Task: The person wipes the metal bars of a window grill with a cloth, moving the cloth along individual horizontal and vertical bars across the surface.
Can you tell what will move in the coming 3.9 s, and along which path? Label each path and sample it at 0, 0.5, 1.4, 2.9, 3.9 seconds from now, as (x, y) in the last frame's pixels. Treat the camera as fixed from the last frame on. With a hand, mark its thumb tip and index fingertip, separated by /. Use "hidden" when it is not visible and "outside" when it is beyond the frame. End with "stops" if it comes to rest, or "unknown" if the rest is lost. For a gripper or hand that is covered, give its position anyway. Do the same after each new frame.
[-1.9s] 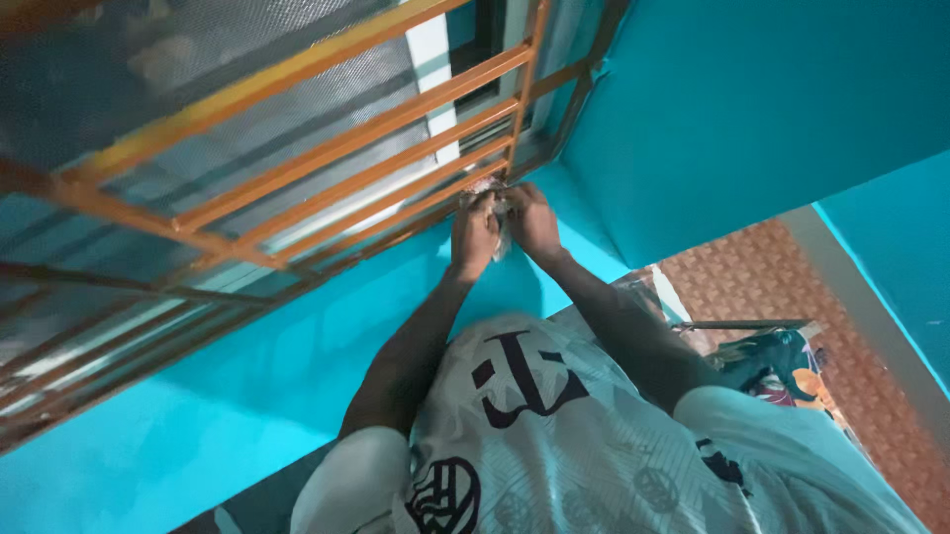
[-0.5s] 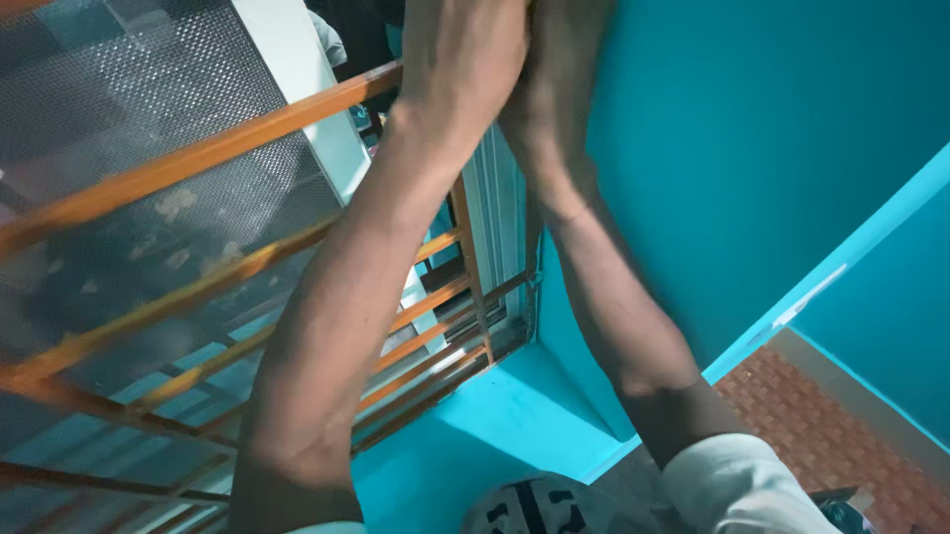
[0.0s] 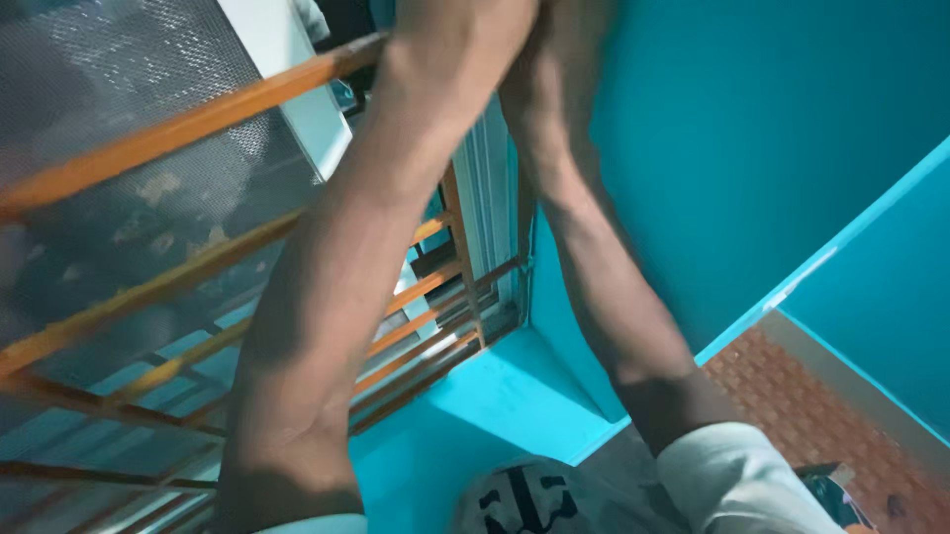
white knitted cloth: hidden hidden (554, 274) (566, 335) (563, 340)
right hand: (496, 39)/(497, 20) (497, 125)/(503, 112) (546, 322)/(558, 295) (567, 360)/(590, 324) (565, 359)/(564, 342)

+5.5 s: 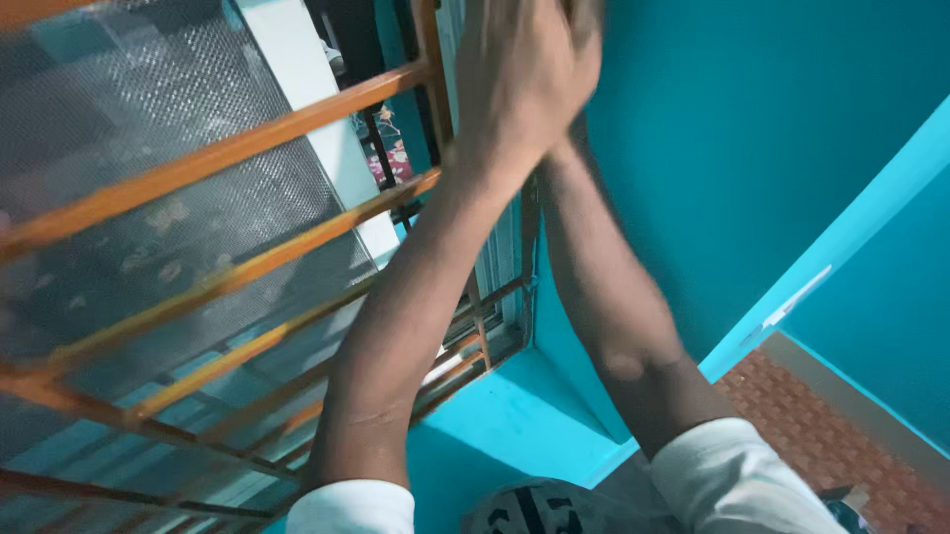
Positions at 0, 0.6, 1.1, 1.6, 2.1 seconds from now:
white knitted cloth: hidden hidden (533, 32) (484, 133) (448, 260)
left hand: (588, 20)/outside outside (558, 59)/outside (506, 200)/(446, 130) (429, 306)/(438, 282)
right hand: (543, 43)/(509, 10) outside (485, 77)/(499, 22) (494, 180)/(523, 108) (465, 278)/(453, 259)

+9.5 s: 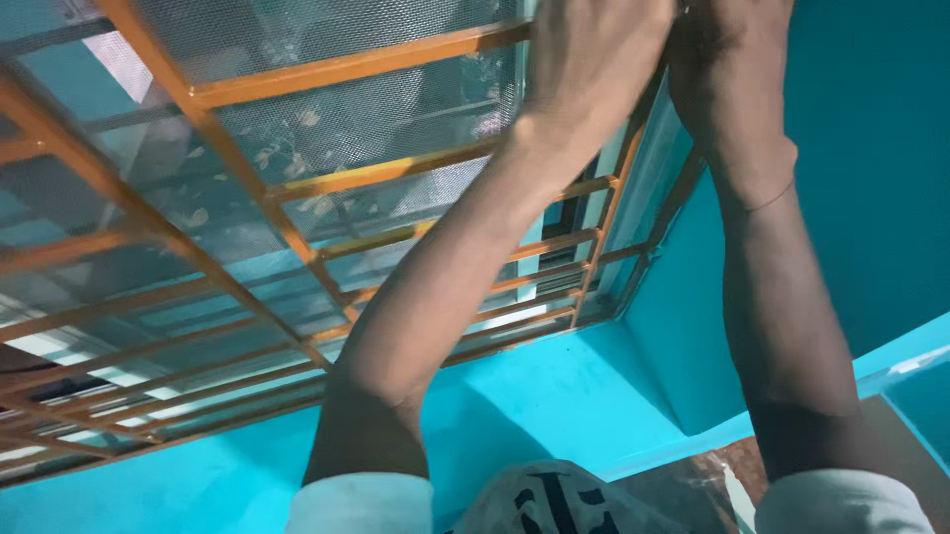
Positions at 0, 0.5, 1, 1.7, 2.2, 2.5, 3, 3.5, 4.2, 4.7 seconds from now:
white knitted cloth: hidden (357, 63) (98, 122) (183, 139) (451, 105) (672, 70) (486, 117) (421, 117) (694, 50) (692, 77)
right hand: (662, 28)/(654, 6) (417, 85)/(387, 58) (155, 132)/(84, 102) (236, 176)/(202, 134) (492, 145)/(476, 122) (691, 114)/(675, 87) (509, 173)/(480, 139) (450, 174)/(408, 138) (704, 81)/(709, 39) (705, 134)/(704, 99)

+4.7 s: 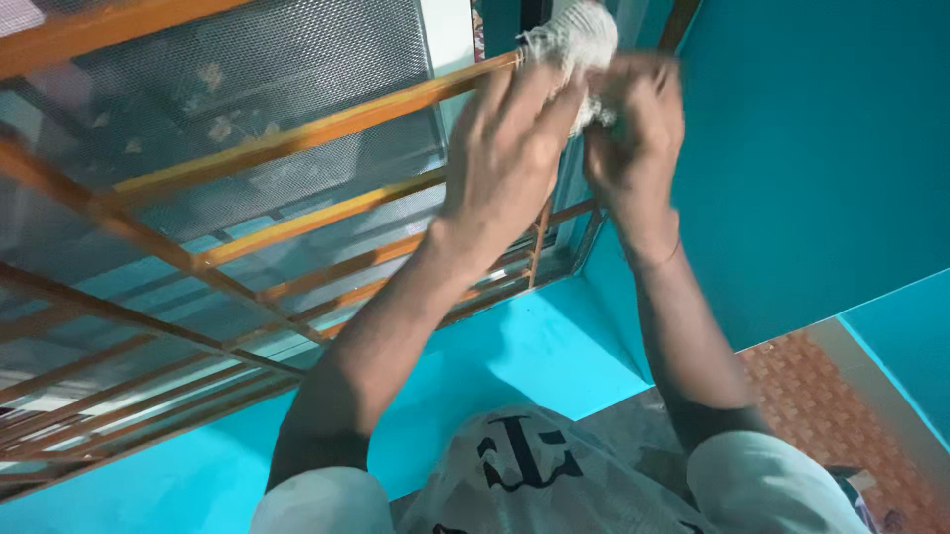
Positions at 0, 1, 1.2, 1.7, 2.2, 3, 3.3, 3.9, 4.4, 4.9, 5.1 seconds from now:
white knitted cloth: (576, 56) (279, 180) (238, 179) (85, 190) (89, 199) (491, 118) (515, 124) (246, 218) (206, 250) (384, 218) (527, 176)
left hand: (553, 121)/(570, 85) (247, 242)/(253, 215) (214, 238)/(211, 218) (99, 243)/(57, 212) (102, 250)/(70, 228) (462, 182)/(462, 153) (497, 170)/(494, 148) (232, 275)/(220, 248) (198, 309)/(185, 296) (374, 267)/(374, 243) (495, 233)/(505, 203)
right hand: (599, 117)/(590, 82) (294, 244)/(255, 207) (254, 243)/(214, 208) (132, 229)/(61, 216) (128, 243)/(61, 223) (489, 165)/(476, 145) (520, 165)/(510, 141) (281, 261)/(222, 239) (226, 316)/(197, 310) (404, 253)/(376, 228) (535, 220)/(511, 198)

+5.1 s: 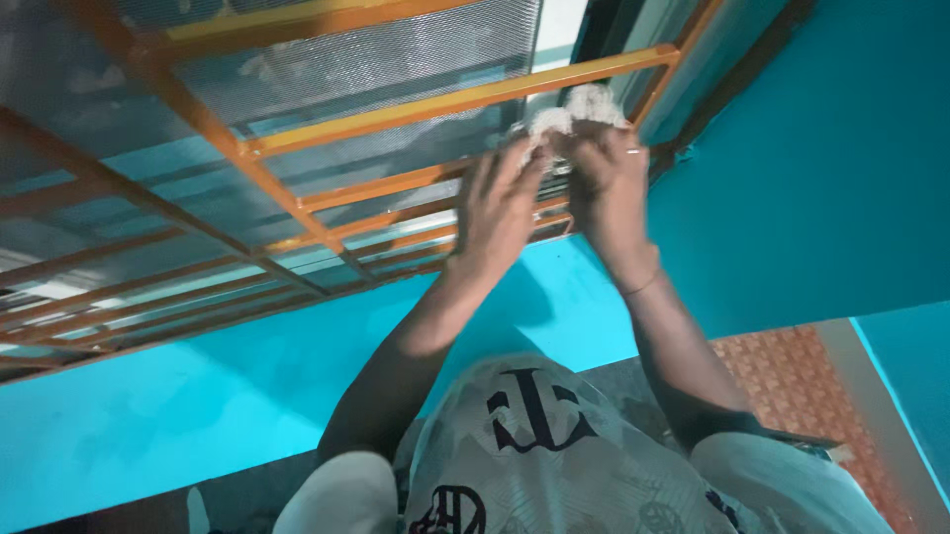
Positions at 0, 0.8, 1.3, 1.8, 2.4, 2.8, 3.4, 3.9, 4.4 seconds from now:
white knitted cloth: (572, 119) (439, 158) (620, 126) (635, 147) (629, 177) (509, 206) (518, 212) (589, 181) (393, 229)
left hand: (526, 181)/(542, 148) (409, 202)/(415, 180) (595, 160)/(612, 138) (630, 190)/(644, 165) (606, 211)/(625, 188) (478, 243)/(492, 219) (494, 246)/(509, 218) (555, 224)/(572, 198) (383, 267)/(385, 242)
right hand: (573, 170)/(551, 141) (462, 205)/(426, 170) (626, 171)/(623, 148) (640, 181)/(649, 164) (634, 201)/(633, 186) (524, 238)/(502, 209) (543, 232)/(521, 211) (596, 212)/(582, 189) (426, 256)/(389, 227)

